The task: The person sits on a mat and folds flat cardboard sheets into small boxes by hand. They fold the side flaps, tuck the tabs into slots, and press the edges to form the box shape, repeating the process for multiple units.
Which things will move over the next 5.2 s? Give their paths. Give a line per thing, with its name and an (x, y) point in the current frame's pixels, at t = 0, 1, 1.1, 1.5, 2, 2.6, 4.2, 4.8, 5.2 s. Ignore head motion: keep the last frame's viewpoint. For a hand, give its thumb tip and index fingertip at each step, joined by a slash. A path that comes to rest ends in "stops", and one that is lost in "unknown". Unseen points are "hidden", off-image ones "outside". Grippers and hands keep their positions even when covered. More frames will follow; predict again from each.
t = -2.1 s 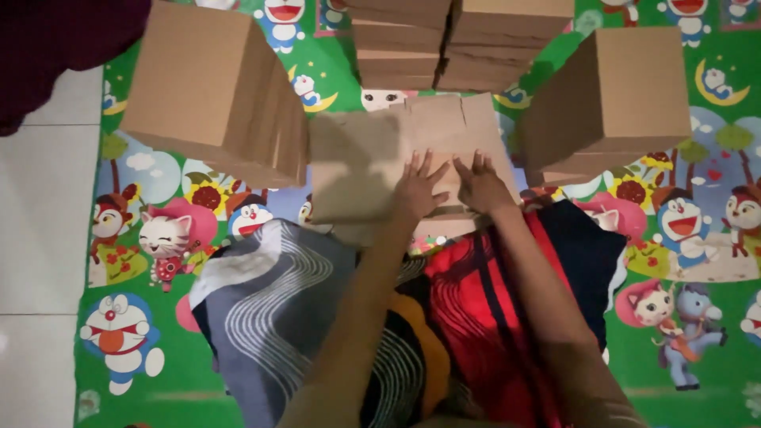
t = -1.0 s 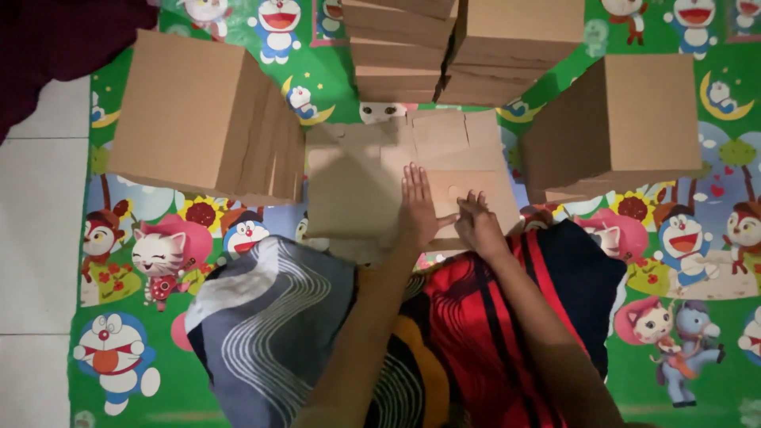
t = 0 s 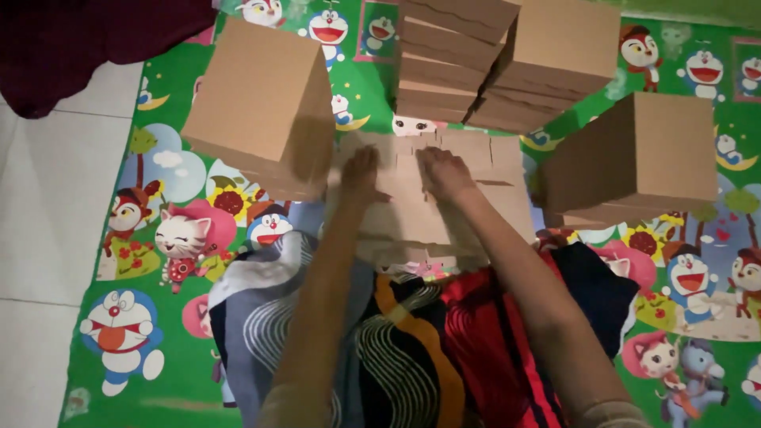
brown cardboard box blank: (430, 202) (431, 209) (433, 210) (435, 210) (432, 213) (438, 212) (423, 212) (429, 219) (408, 221)
left hand: (387, 202)/(375, 154) (377, 223)/(370, 186) (377, 223)/(371, 188) (381, 217)/(366, 176) (376, 222)/(371, 200) (375, 207)/(351, 174) (511, 247)/(504, 232) (432, 230)/(428, 225) (437, 245)/(434, 241)
right hand: (433, 186)/(423, 156) (418, 222)/(412, 207) (420, 225)/(413, 207) (419, 226)/(414, 203) (417, 214)/(408, 190) (411, 223)/(387, 203) (491, 242)/(488, 226) (467, 255)/(473, 257) (443, 252)/(449, 252)

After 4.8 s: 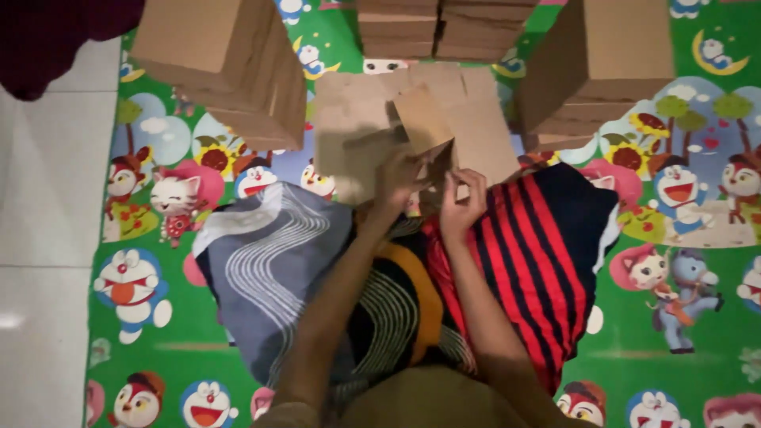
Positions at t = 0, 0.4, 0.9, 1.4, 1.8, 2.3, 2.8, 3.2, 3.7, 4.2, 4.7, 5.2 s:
brown cardboard box blank: (410, 145) (390, 148) (396, 144) (402, 146) (413, 145) (408, 144) (408, 146) (462, 122) (385, 136) (376, 139) (372, 143) (367, 142)
left hand: (416, 159)/(413, 156) (422, 173)/(419, 169) (416, 175)/(415, 174) (430, 183)/(429, 175) (449, 181)/(446, 160) (440, 174)/(439, 170) (465, 174)/(468, 167) (476, 196)/(479, 199) (367, 183)/(376, 170) (440, 206)/(427, 197) (433, 213)/(428, 213) (407, 197)/(403, 196)
right hand: (448, 173)/(454, 173) (425, 172)/(431, 170) (423, 177)/(427, 173) (425, 179)/(436, 180) (437, 183)/(441, 178) (436, 193)/(445, 189) (450, 179)/(457, 183) (451, 194)/(450, 186) (459, 175)/(466, 164) (431, 197)/(428, 182) (438, 187)/(441, 176) (424, 192)/(430, 179)

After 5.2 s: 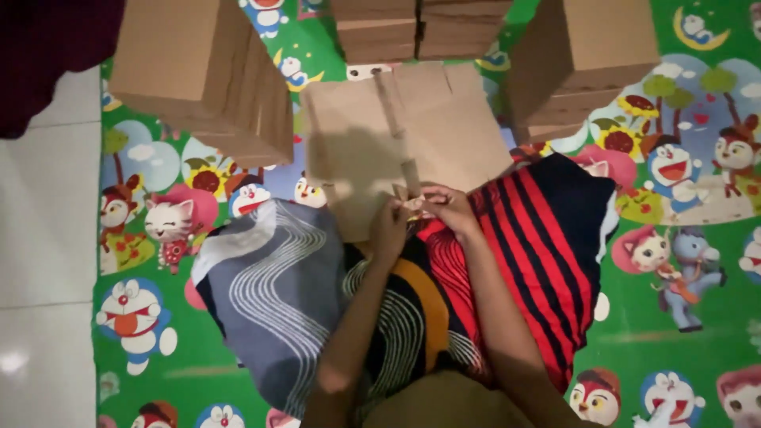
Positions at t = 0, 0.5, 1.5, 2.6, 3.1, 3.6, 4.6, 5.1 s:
brown cardboard box blank: (359, 157) (362, 156) (360, 157) (366, 160) (374, 160) (367, 165) (371, 210) (374, 216)
left hand: (404, 207)/(400, 207) (416, 209)/(410, 197) (414, 209)/(409, 197) (421, 216)/(417, 218) (413, 222)/(414, 226) (426, 137)/(403, 136) (408, 207)/(407, 196) (411, 208)/(412, 200)
right hand: (421, 200)/(426, 186) (423, 204)/(425, 193) (421, 205)/(426, 198) (419, 197)/(419, 186) (406, 205)/(412, 178) (415, 202)/(415, 212) (418, 195)/(419, 193) (415, 196)/(421, 196)

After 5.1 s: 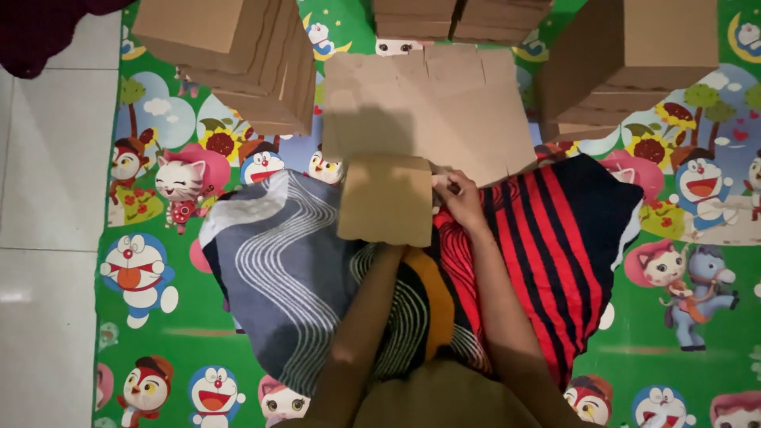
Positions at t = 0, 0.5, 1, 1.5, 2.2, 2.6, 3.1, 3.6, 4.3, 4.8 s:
brown cardboard box blank: (386, 200) (381, 198) (382, 196) (386, 195) (397, 172) (406, 171) (418, 160) (419, 124) (397, 136) (390, 150)
left hand: (425, 195)/(427, 187) (426, 196)/(427, 191) (429, 197)/(428, 196) (428, 194)/(425, 197) (432, 183)/(426, 191) (435, 197)/(431, 198) (430, 184)/(429, 183) (446, 164)/(449, 138) (441, 173)/(436, 170) (440, 181)/(433, 177)
right hand: (430, 183)/(437, 184) (431, 182)/(433, 182) (429, 184)/(433, 181) (428, 222)/(427, 180) (427, 219)/(426, 202) (432, 193)/(454, 157) (465, 167)/(469, 164) (467, 172)/(458, 181) (445, 175)/(452, 171) (442, 178)/(446, 174)

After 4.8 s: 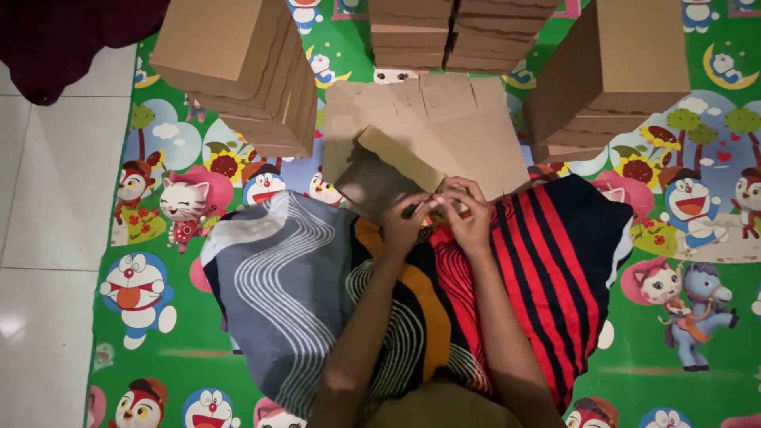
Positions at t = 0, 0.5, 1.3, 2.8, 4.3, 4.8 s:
brown cardboard box blank: (386, 172) (392, 170) (397, 176) (403, 165) (367, 172) (365, 171)
left hand: (436, 202)/(428, 198) (424, 201)/(424, 196) (437, 203)/(436, 202) (379, 192)/(394, 188) (413, 220)/(408, 212) (413, 219)/(406, 211)
right hand: (437, 199)/(441, 195) (429, 208)/(437, 205) (433, 214)/(452, 206) (449, 198)/(456, 166) (422, 217)/(418, 211) (410, 215)/(413, 210)

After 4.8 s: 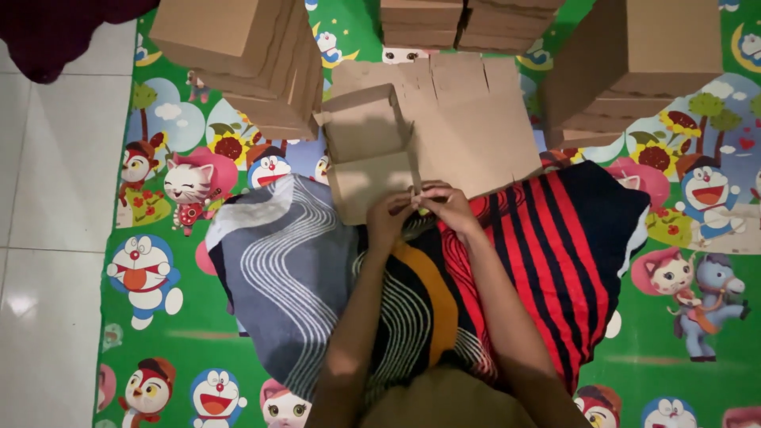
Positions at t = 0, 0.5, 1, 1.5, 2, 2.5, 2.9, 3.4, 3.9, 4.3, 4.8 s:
brown cardboard box blank: (370, 156) (371, 155) (369, 160) (375, 162) (400, 158) (396, 145) (394, 143) (390, 147) (390, 147) (388, 148) (383, 143)
left hand: (418, 206)/(411, 198) (421, 207)/(411, 198) (419, 209)/(415, 199) (419, 214)/(407, 214) (406, 223)/(406, 217) (423, 176)/(421, 178) (403, 172)/(401, 171) (414, 172)/(418, 169) (415, 176)/(415, 169) (415, 175)/(415, 170) (409, 167)/(411, 161)
right hand: (415, 202)/(418, 197) (417, 204)/(419, 198) (421, 210)/(422, 202) (426, 202)/(420, 197) (449, 169)/(457, 160) (441, 170)/(445, 168) (446, 165)/(448, 164) (429, 170)/(429, 166) (431, 170)/(431, 166) (425, 171)/(428, 166) (420, 175)/(422, 171)

